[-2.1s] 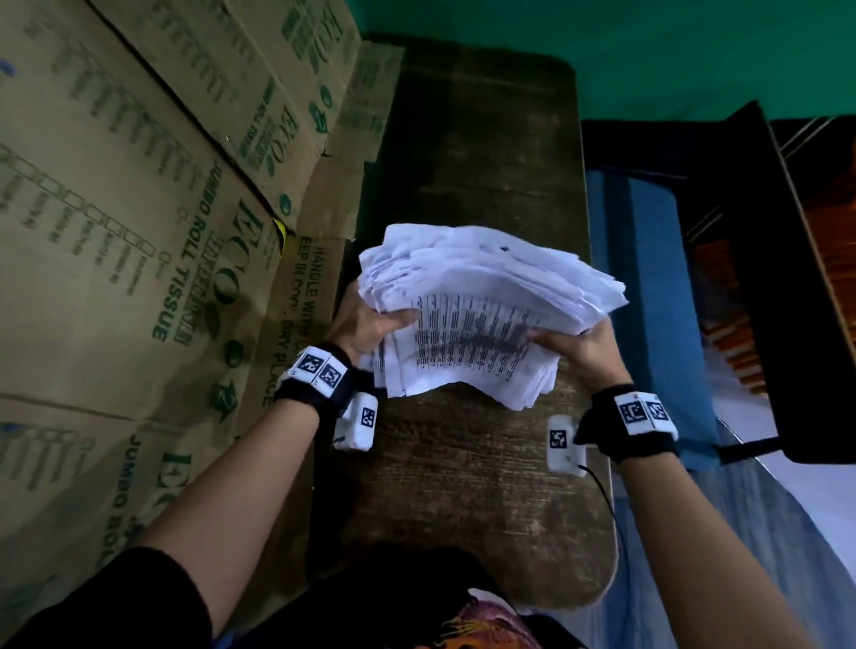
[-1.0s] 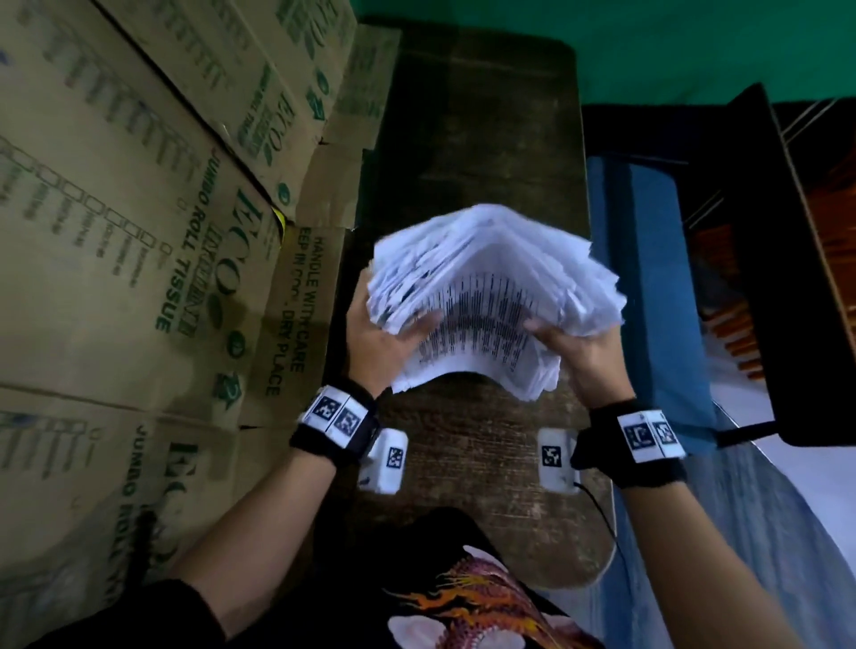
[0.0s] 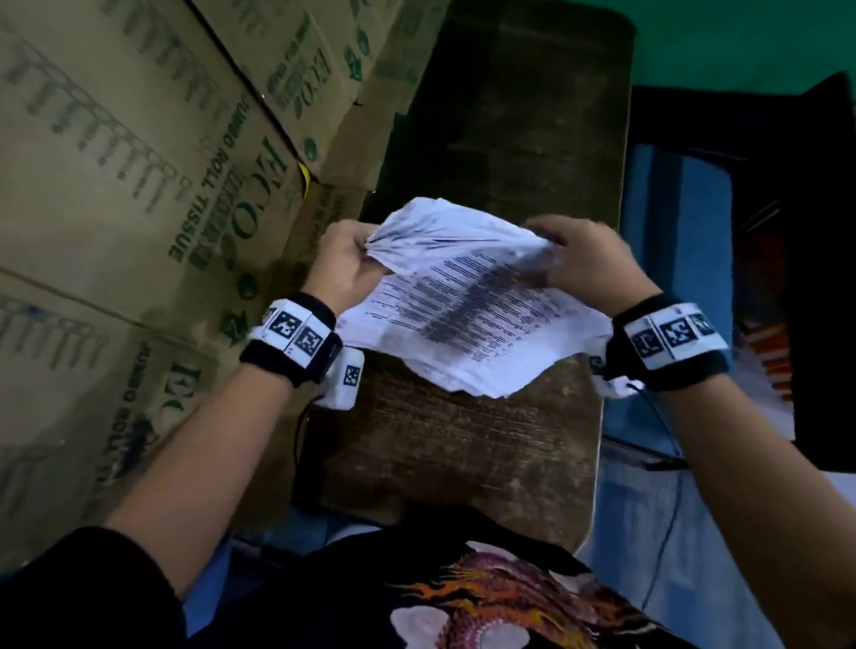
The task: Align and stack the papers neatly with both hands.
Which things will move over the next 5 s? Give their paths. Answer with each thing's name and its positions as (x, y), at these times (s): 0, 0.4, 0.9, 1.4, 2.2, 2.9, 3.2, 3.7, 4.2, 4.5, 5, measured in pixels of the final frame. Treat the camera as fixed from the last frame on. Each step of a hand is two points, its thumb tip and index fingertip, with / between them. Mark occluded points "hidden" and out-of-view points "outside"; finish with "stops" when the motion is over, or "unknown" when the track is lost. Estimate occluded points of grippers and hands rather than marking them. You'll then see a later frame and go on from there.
stack of printed white papers: (465, 297) (457, 286) (450, 257) (455, 301) (437, 331) stops
left hand: (404, 261)/(411, 252) (365, 255)/(352, 241) (366, 260)/(354, 249) (369, 297)/(363, 264) (359, 329)/(344, 299) (434, 394)/(465, 384) (437, 411)/(457, 390) (451, 408)/(476, 372) (457, 395)/(473, 368) (462, 387)/(473, 366) (455, 411)/(472, 376)
right hand: (515, 280)/(519, 234) (524, 346)/(532, 313) (515, 326)/(522, 315) (529, 339)/(548, 325) (498, 370)/(517, 351) (465, 429)/(472, 422) (477, 396)/(497, 414) (481, 418)/(521, 412) (466, 412)/(468, 419) (476, 413)/(490, 418) (474, 401)/(489, 392)

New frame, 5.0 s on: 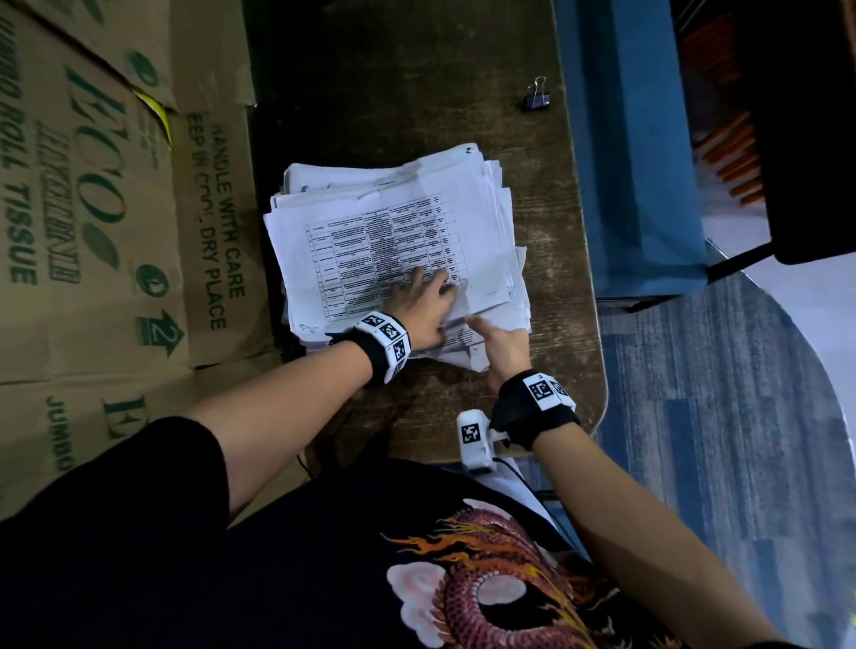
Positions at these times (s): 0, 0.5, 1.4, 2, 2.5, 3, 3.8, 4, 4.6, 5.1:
stack of printed white papers: (395, 252) (399, 253) (415, 260) (418, 255) (417, 254) (410, 189) (383, 175) (392, 196) (403, 229) (401, 253)
left hand: (444, 335)/(450, 292) (424, 327)/(452, 286) (456, 333)/(475, 286) (435, 295)/(446, 265) (443, 258)/(437, 275) (322, 226)/(311, 198) (274, 185)/(248, 171) (296, 207)/(270, 200) (318, 227)/(293, 215) (301, 259)/(280, 253)
right hand: (461, 319)/(473, 303) (483, 332)/(492, 309) (504, 335)/(507, 317) (510, 294)/(513, 266) (698, 200)/(690, 185) (538, 225)/(531, 217) (479, 122)/(484, 114) (490, 164)/(499, 117) (482, 198)/(488, 167) (472, 240)/(490, 214)

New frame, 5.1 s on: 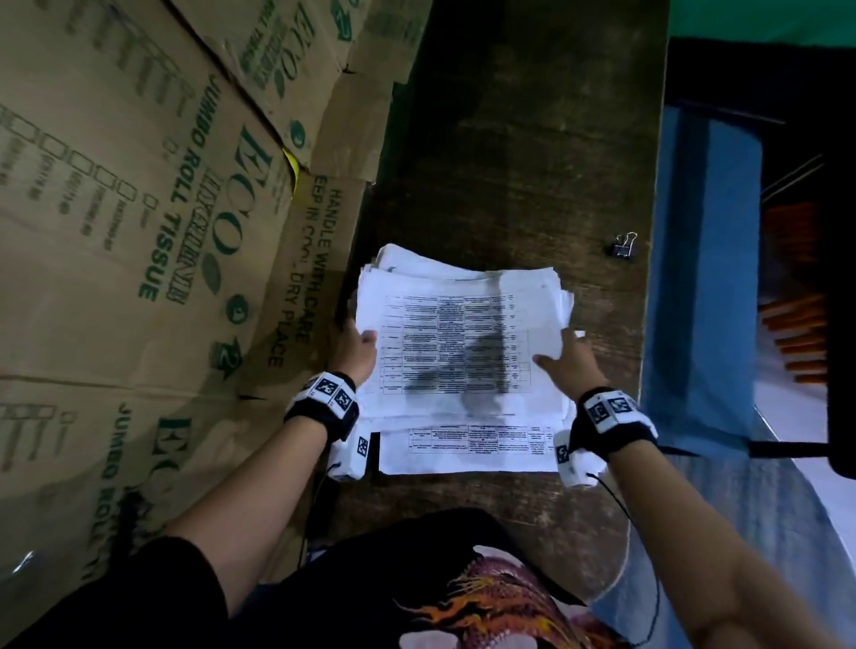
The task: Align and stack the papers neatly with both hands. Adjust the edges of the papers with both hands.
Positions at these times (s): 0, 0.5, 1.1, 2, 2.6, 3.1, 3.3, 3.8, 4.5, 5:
stack of printed white papers: (461, 351) (462, 362) (474, 378) (487, 357) (480, 312) (479, 338) (476, 351) (464, 356) (458, 383) (493, 373)
left hand: (371, 329)/(352, 316) (378, 371)/(348, 335) (381, 376)/(348, 358) (400, 370)/(376, 367) (388, 328)/(368, 305) (383, 305)/(375, 291) (396, 309)/(386, 298) (365, 356)/(338, 345) (442, 421)/(428, 430) (445, 377)/(431, 360)
right hand: (531, 360)/(553, 339) (540, 379)/(551, 361) (559, 391)/(602, 374) (592, 372)/(601, 353) (582, 346)/(598, 323) (620, 335)/(631, 322) (593, 336)/(597, 324) (549, 339)/(568, 304) (473, 348)/(497, 310) (528, 392)/(540, 369)

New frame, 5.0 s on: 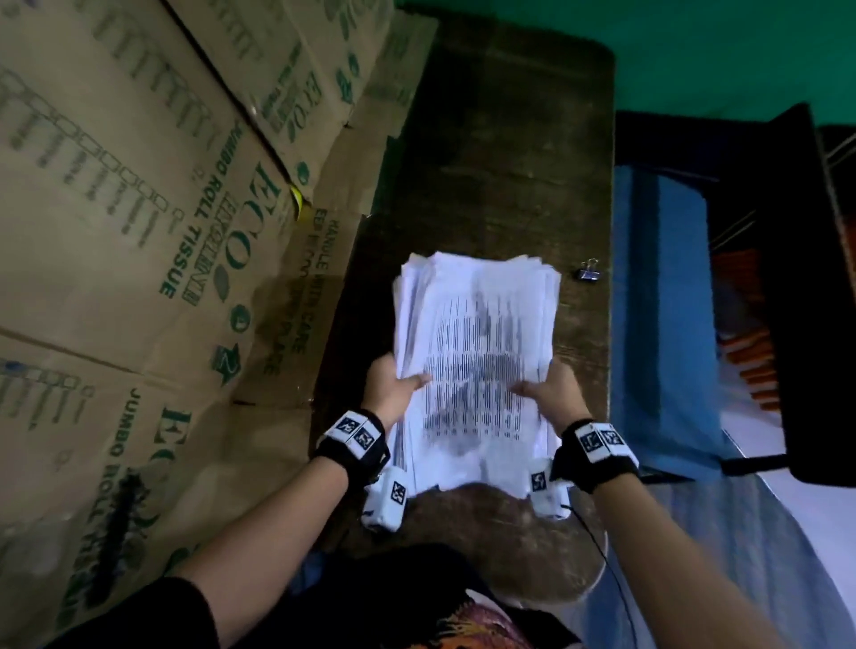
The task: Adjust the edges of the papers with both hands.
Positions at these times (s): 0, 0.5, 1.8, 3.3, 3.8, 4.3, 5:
stack of printed white papers: (475, 372) (501, 338) (485, 305) hidden (470, 282) (459, 325) (497, 303)
left hand: (431, 375)/(418, 361) (402, 302)/(406, 293) (432, 273)/(415, 241) unknown
right hand: (506, 388)/(516, 369) (563, 340)/(599, 285) (534, 309)/(545, 303) unknown

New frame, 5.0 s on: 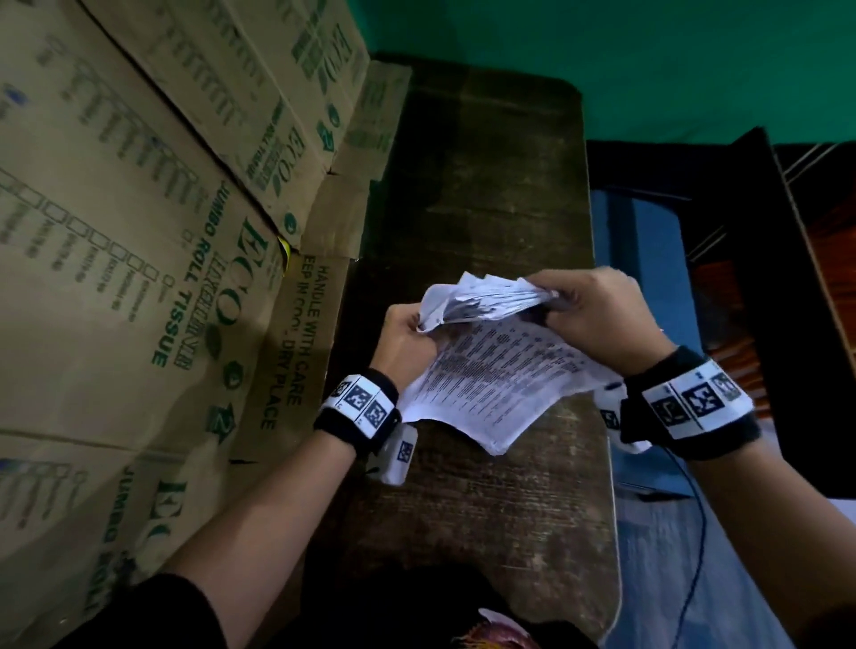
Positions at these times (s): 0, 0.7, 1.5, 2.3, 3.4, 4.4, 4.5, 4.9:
stack of printed white papers: (492, 355) (489, 331) (486, 328) (462, 450) stops
left hand: (465, 329)/(459, 334) (423, 330)/(421, 312) (435, 324)/(425, 306) (431, 397)/(420, 386) (433, 391)/(435, 365) (435, 389)/(447, 364) (435, 390)/(445, 367) (434, 375)/(443, 353)
right hand: (530, 310)/(515, 289) (565, 342)/(586, 315) (556, 330)/(568, 278) (487, 343)/(484, 347) (484, 346)/(482, 345) (494, 350)/(489, 350) (484, 366)/(482, 357) (522, 350)/(513, 347)

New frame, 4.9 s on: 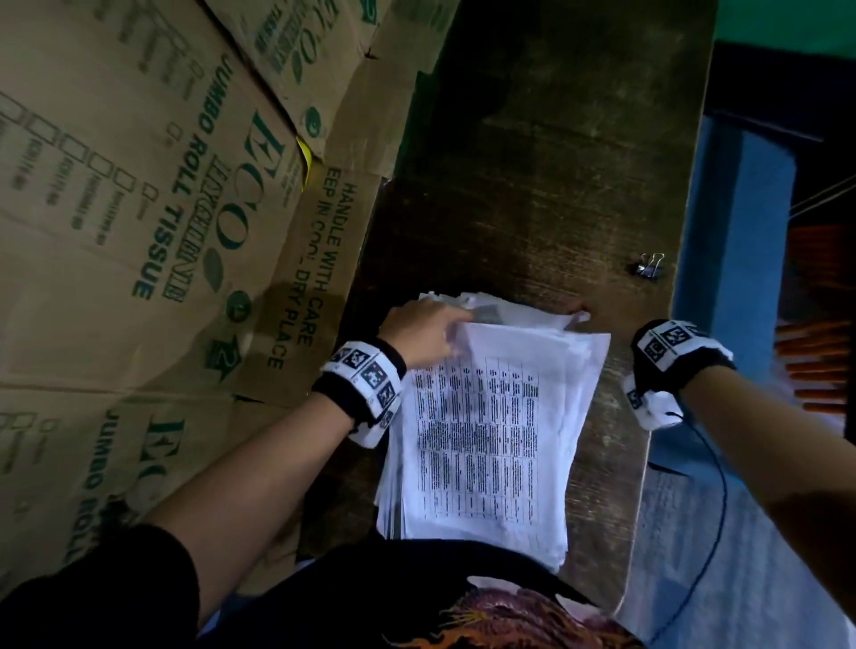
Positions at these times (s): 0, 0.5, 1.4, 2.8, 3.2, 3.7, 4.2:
stack of printed white papers: (481, 431) (486, 422) (485, 409) (550, 377) (555, 350) (558, 375) (572, 397)
left hand: (465, 344)/(480, 318) (481, 336)/(494, 321) (461, 381)/(416, 349) (449, 354)/(447, 330) (469, 359)/(468, 292) (466, 337)/(464, 325) (511, 378)/(533, 312)
right hand: (575, 324)/(563, 316) (594, 355)/(587, 344) (532, 376)/(566, 377) (631, 419)/(639, 381) (625, 394)/(646, 353) (627, 395)/(656, 377) (607, 353)/(596, 328)

